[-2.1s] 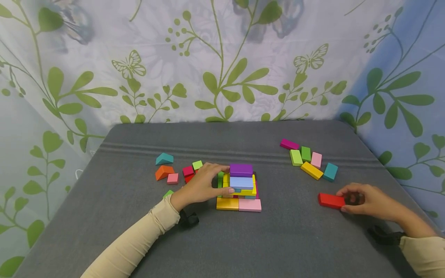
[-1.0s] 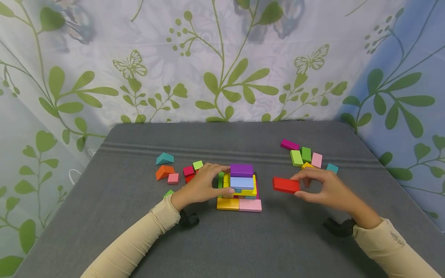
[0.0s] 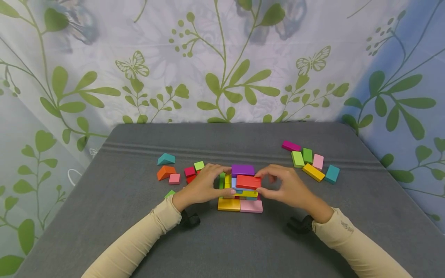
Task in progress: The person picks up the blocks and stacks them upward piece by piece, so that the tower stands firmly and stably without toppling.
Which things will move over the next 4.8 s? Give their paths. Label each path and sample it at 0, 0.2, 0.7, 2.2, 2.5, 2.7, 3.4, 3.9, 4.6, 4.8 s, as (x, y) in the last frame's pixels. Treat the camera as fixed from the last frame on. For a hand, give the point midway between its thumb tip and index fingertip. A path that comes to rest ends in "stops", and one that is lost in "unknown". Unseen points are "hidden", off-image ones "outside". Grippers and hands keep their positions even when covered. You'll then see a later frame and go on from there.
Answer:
yellow rectangular block: (314, 172) (314, 172) (314, 172) (314, 172) (314, 172) (313, 171) (291, 159) (261, 162) (244, 168) (244, 167)
right hand: (261, 185) (259, 186) (257, 185) (299, 166) (319, 172) (323, 177) (301, 163) (271, 165) (253, 170) (252, 170)

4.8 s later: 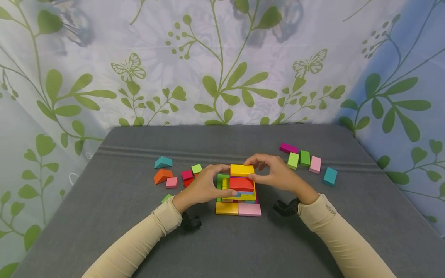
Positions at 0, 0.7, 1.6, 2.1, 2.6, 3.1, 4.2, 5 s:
lime rectangular block: (293, 160) (293, 160) (290, 163) (278, 154) (261, 158) (244, 184) stops
right hand: (250, 173) (254, 168) (296, 163) (286, 158) (270, 163) (254, 187) (255, 175) (253, 177)

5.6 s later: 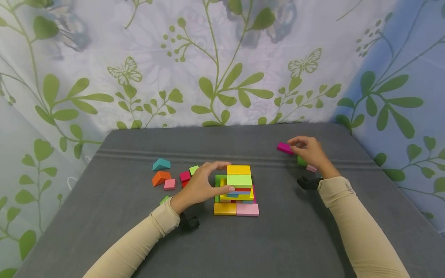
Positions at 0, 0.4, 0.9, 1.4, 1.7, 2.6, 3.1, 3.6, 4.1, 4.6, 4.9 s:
magenta rectangular block: (285, 148) (286, 148) (280, 146) (266, 149) (255, 157) (239, 167) stops
green rectangular block: (301, 161) (301, 161) (301, 161) (301, 161) (301, 161) (301, 161) (301, 161) (301, 161) (302, 158) (287, 162) (279, 160)
right hand: (293, 146) (296, 150) (290, 149) (277, 152) (266, 160) (251, 169) (260, 162) (295, 146) (307, 153) (296, 162) (288, 162)

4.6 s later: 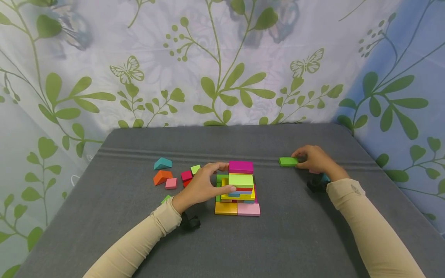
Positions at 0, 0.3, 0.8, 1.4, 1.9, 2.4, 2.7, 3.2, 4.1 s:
green rectangular block: (289, 161) (281, 160) (262, 160) (243, 181) (241, 177) stops
left hand: (235, 178) (235, 178) (235, 178) (235, 179) (235, 178) (236, 172) (235, 173) (234, 174) (200, 168)
right hand: (298, 162) (290, 162) (274, 164) (255, 184) (252, 180) (253, 174) (253, 175) (251, 175) (248, 176)

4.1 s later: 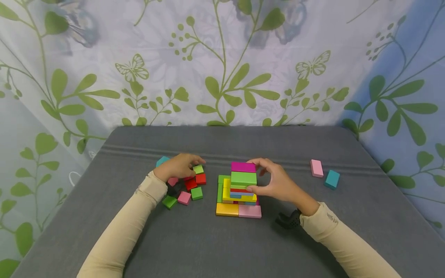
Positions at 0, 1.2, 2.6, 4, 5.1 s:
small lime square block: (198, 169) (213, 161) (238, 164) stops
small red square block: (201, 179) (201, 179) (201, 179) (201, 179) (225, 148)
left hand: (203, 168) (217, 162) (242, 167) (210, 177) (228, 151)

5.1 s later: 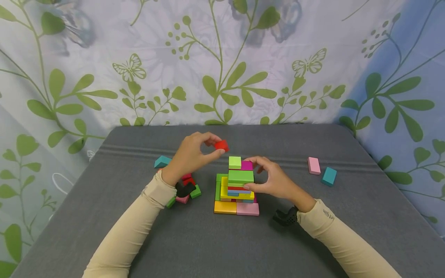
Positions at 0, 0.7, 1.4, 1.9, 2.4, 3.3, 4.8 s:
small red square block: (222, 146) (248, 162) stops
small green square block: (195, 192) (195, 192) (195, 192) (195, 192) (195, 192) (206, 181) (235, 174)
left hand: (225, 149) (252, 164) (250, 165) (247, 159) (212, 178) (212, 183) (236, 177)

